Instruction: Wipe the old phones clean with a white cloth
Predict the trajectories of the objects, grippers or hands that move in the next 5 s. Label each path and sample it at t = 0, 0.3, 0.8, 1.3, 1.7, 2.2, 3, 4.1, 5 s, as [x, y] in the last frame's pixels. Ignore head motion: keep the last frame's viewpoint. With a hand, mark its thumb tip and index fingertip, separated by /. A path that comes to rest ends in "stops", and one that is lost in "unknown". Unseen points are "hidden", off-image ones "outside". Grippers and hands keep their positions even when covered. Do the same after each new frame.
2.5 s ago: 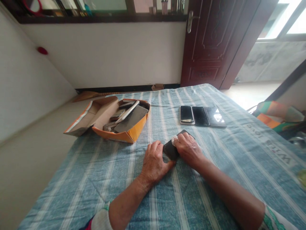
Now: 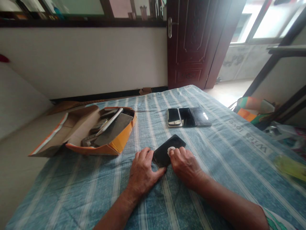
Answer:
white cloth: [171, 151] [176, 146] [175, 143] [181, 142] [186, 153] [179, 150] [176, 149] [171, 148] [163, 155]
right hand: [174, 156]/[173, 157] [180, 149]/[179, 150] [181, 145]/[176, 141] [185, 142]/[179, 140] [184, 141]/[180, 138] [180, 149]/[179, 147] [181, 147]/[179, 152] [170, 154]/[172, 161] [165, 161]/[163, 163]

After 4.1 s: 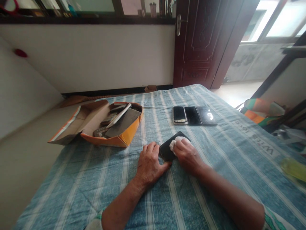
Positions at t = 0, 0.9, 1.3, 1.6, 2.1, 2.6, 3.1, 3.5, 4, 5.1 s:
black smartphone: [174, 146] [174, 146] [174, 146] [175, 146] [175, 146] [172, 149] [172, 148] [168, 148] [175, 151] [168, 147]
white cloth: [176, 144] [168, 149] [169, 144] [164, 148] [165, 148] [176, 141] [175, 141] [179, 137] [188, 137] [169, 144]
left hand: [167, 160]/[162, 151] [166, 160]/[161, 152] [168, 160]/[162, 151] [166, 160]/[155, 142] [165, 160]/[152, 139] [169, 163]/[161, 144] [166, 160]/[162, 142] [170, 164]/[159, 147] [158, 152]/[176, 140] [168, 157]/[164, 148]
right hand: [175, 149]/[176, 155] [170, 155]/[168, 157] [172, 148]/[167, 148] [163, 157]/[159, 158] [162, 158]/[157, 160] [180, 143]/[172, 141] [178, 144]/[172, 145] [183, 139]/[175, 138] [192, 135]/[183, 131] [170, 149]/[165, 151]

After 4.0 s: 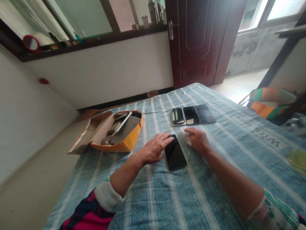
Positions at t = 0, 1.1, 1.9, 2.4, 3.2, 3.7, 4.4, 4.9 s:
black smartphone: [175, 152] [169, 149] [171, 149] [170, 149] [169, 149] [170, 148] [170, 151] [166, 154]
white cloth: [187, 137] [169, 145] [175, 142] [172, 145] [173, 151] [166, 156] [163, 159] [172, 155]
left hand: [159, 154]/[175, 141] [169, 158]/[165, 150] [170, 159]/[164, 149] [169, 159]/[164, 148] [164, 165]/[162, 144] [157, 170]/[160, 144] [153, 172]/[161, 145] [155, 181]/[160, 145]
right hand: [191, 134]/[182, 132] [170, 150]/[166, 152] [182, 142]/[175, 141] [177, 147]/[171, 145] [174, 157]/[170, 155] [163, 165]/[160, 163] [155, 175]/[151, 174] [178, 152]/[169, 150]

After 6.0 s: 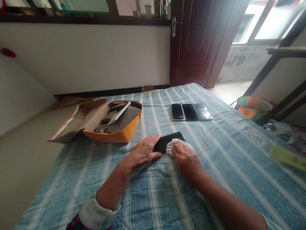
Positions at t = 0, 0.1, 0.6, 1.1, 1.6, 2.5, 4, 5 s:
white cloth: [173, 146] [176, 146] [182, 145] [187, 144] [164, 146] [160, 144] [166, 136] [178, 135]
left hand: [161, 155]/[163, 138] [161, 155]/[163, 138] [161, 155]/[163, 138] [161, 155]/[162, 138] [159, 155]/[160, 136] [156, 155]/[157, 134] stops
right hand: [175, 153]/[171, 150] [180, 151]/[175, 148] [188, 146]/[180, 142] [191, 145]/[185, 143] [167, 153]/[160, 149] [159, 154]/[153, 153] [173, 143]/[165, 140] [180, 130]/[178, 127]

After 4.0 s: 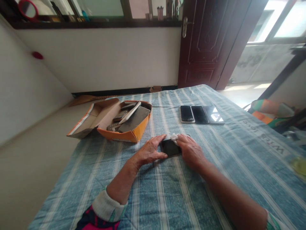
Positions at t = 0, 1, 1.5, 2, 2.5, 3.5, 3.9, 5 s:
black smartphone: [174, 146] [176, 145] [182, 140] stops
white cloth: [175, 137] [188, 137] [182, 148] [175, 150] [181, 153] [182, 149] [185, 149] [185, 145]
left hand: [166, 157]/[166, 135] [166, 156]/[167, 135] [181, 151]/[177, 131] [169, 145]/[170, 143] [173, 145]/[172, 141] [178, 145]/[177, 145] [181, 153]/[184, 146] [171, 144]/[175, 142]
right hand: [182, 145]/[174, 141] [191, 132]/[189, 129] [183, 141]/[181, 138] [178, 151]/[175, 143] [183, 146]/[180, 146] [183, 145]/[180, 142] [185, 142]/[183, 141] [193, 134]/[194, 132]

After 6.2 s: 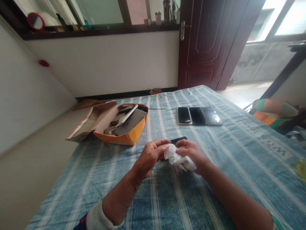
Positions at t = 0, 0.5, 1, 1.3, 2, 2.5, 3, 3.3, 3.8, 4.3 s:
white cloth: [179, 158] [179, 163] [180, 163] [173, 157] [180, 147] [170, 148] [182, 140] [171, 151] [177, 144] [181, 141]
left hand: [171, 149]/[172, 144] [170, 154]/[173, 147] [175, 157]/[174, 154] [169, 153]/[168, 152] [161, 146]/[161, 144] [165, 159]/[165, 146] [165, 160]/[165, 146] [164, 159]/[164, 144] [165, 161]/[163, 146] [165, 161]/[162, 148]
right hand: [174, 151]/[176, 147] [175, 156]/[172, 151] [175, 155]/[175, 155] [172, 162]/[170, 151] [187, 145]/[183, 150] [173, 153]/[172, 159] [188, 145]/[184, 150] [172, 158]/[171, 163] [183, 147]/[178, 153] [187, 145]/[182, 148]

